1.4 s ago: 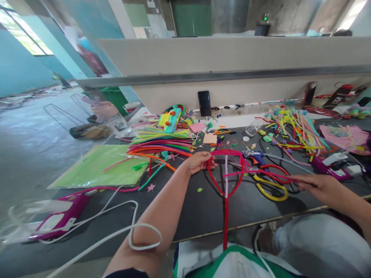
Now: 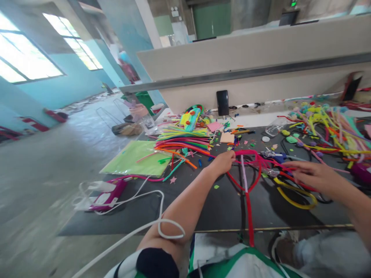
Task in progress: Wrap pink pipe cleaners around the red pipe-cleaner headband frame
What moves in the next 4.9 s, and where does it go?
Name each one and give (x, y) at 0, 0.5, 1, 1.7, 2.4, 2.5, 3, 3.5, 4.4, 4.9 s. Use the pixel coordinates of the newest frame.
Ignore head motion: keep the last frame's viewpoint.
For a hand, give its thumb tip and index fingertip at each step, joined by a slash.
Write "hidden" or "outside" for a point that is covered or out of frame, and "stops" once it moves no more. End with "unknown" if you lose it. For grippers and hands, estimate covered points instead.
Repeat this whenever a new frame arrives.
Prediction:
red pipe-cleaner frame with pink wrapping: (244, 175) (245, 172) (243, 180) (244, 176) (245, 175) (245, 176) (244, 175) (254, 173) (274, 177) (275, 179)
left hand: (234, 159)/(235, 161) (227, 148)/(228, 147) (222, 144)/(221, 141) (224, 144)/(223, 141) (247, 140)/(246, 135) (246, 140)/(245, 135) (235, 139)/(233, 136) (251, 152)/(254, 145) (289, 133)/(283, 140) (287, 134)/(280, 145)
right hand: (291, 176)/(282, 166) (262, 147)/(258, 148) (248, 151)/(250, 157) (253, 153)/(248, 148) (246, 142)/(242, 147) (246, 142)/(242, 147) (252, 138)/(249, 141) (268, 127)/(264, 133) (297, 122)/(288, 130) (294, 125)/(283, 125)

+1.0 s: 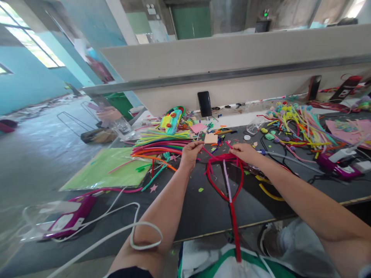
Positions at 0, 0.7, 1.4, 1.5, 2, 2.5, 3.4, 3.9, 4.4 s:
red pipe-cleaner frame with pink wrapping: (227, 180) (227, 175) (228, 174) (228, 175) (227, 175) (235, 172) (249, 175) (250, 177) (254, 175)
left hand: (204, 145)/(203, 142) (205, 145)/(205, 142) (227, 139)/(226, 135) (226, 140)/(225, 135) (216, 140)/(214, 137) (231, 151)/(234, 145) (260, 131)/(257, 137) (259, 132)/(254, 143) (252, 151)/(258, 136)
right hand: (230, 151)/(232, 156) (233, 152)/(228, 147) (227, 142)/(224, 147) (227, 142)/(224, 147) (232, 137)/(230, 141) (245, 126)/(242, 132) (265, 121)/(259, 128) (263, 123)/(255, 124) (272, 118)/(266, 126)

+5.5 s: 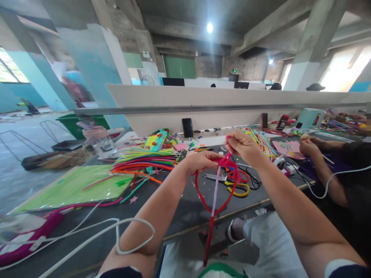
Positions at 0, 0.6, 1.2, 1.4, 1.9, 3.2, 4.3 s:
red pipe-cleaner frame with pink wrapping: (216, 188) (206, 197) (203, 182) (202, 183) (206, 182) (205, 187) (207, 183)
left hand: (222, 167)/(228, 161) (211, 176)/(218, 171) (203, 167)/(208, 164) (202, 166)/(204, 168) (204, 163)/(206, 166) (201, 162)/(203, 162) (197, 164)/(197, 166)
right hand: (227, 139)/(227, 145) (202, 148)/(203, 153) (200, 141)/(200, 144) (197, 143)/(197, 146) (197, 144)/(197, 147) (204, 167)/(201, 168) (203, 165)/(203, 167)

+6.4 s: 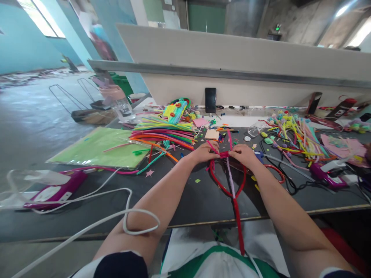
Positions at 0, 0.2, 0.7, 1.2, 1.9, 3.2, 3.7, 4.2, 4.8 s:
red pipe-cleaner frame with pink wrapping: (230, 177) (230, 176) (231, 177) (232, 175) (232, 175) (230, 175) (223, 169) (218, 165) (217, 163)
left hand: (220, 156)/(219, 156) (222, 156)/(218, 156) (221, 151)/(228, 148) unknown
right hand: (229, 152)/(231, 155) (226, 157)/(224, 155) (222, 158)/(221, 157) (226, 153)/(227, 156) (232, 151)/(233, 155) (230, 151)/(228, 148) (246, 153)/(241, 141) (247, 174)/(240, 164) (252, 173)/(242, 166)

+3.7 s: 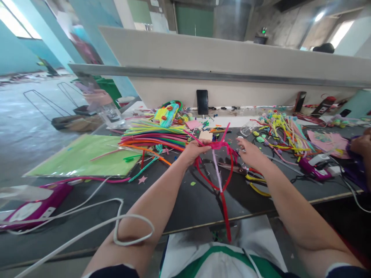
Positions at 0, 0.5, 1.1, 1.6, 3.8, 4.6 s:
red pipe-cleaner frame with pink wrapping: (217, 170) (213, 166) (211, 165) (212, 166) (204, 167) (209, 168)
scissors with red and yellow handles: (255, 180) (255, 180) (255, 180) (264, 189) (247, 193) (247, 193)
left hand: (212, 148)/(212, 143) (206, 145)/(206, 141) (205, 145)/(206, 140) (206, 145)/(206, 140) (203, 149)/(202, 143) (206, 146)/(204, 143)
right hand: (240, 153)/(234, 141) (242, 173)/(234, 164) (246, 172)/(236, 166) (243, 185)/(233, 176) (257, 173)/(258, 168) (253, 168)/(257, 165)

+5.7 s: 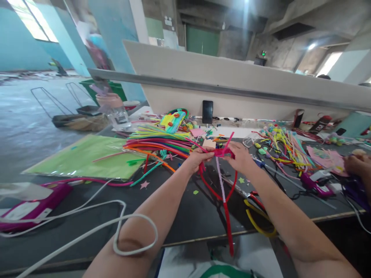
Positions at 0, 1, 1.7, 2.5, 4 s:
red pipe-cleaner frame with pink wrapping: (221, 178) (225, 184) (226, 182) (228, 174) (228, 177)
left hand: (215, 154)/(215, 150) (222, 158)/(222, 155) (223, 160)/(219, 161) (209, 145)/(205, 147) (232, 156)/(229, 156)
right hand: (225, 156)/(225, 146) (225, 161)/(228, 162) (228, 158)/(231, 161) (236, 151)/(236, 152) (234, 154)/(234, 155)

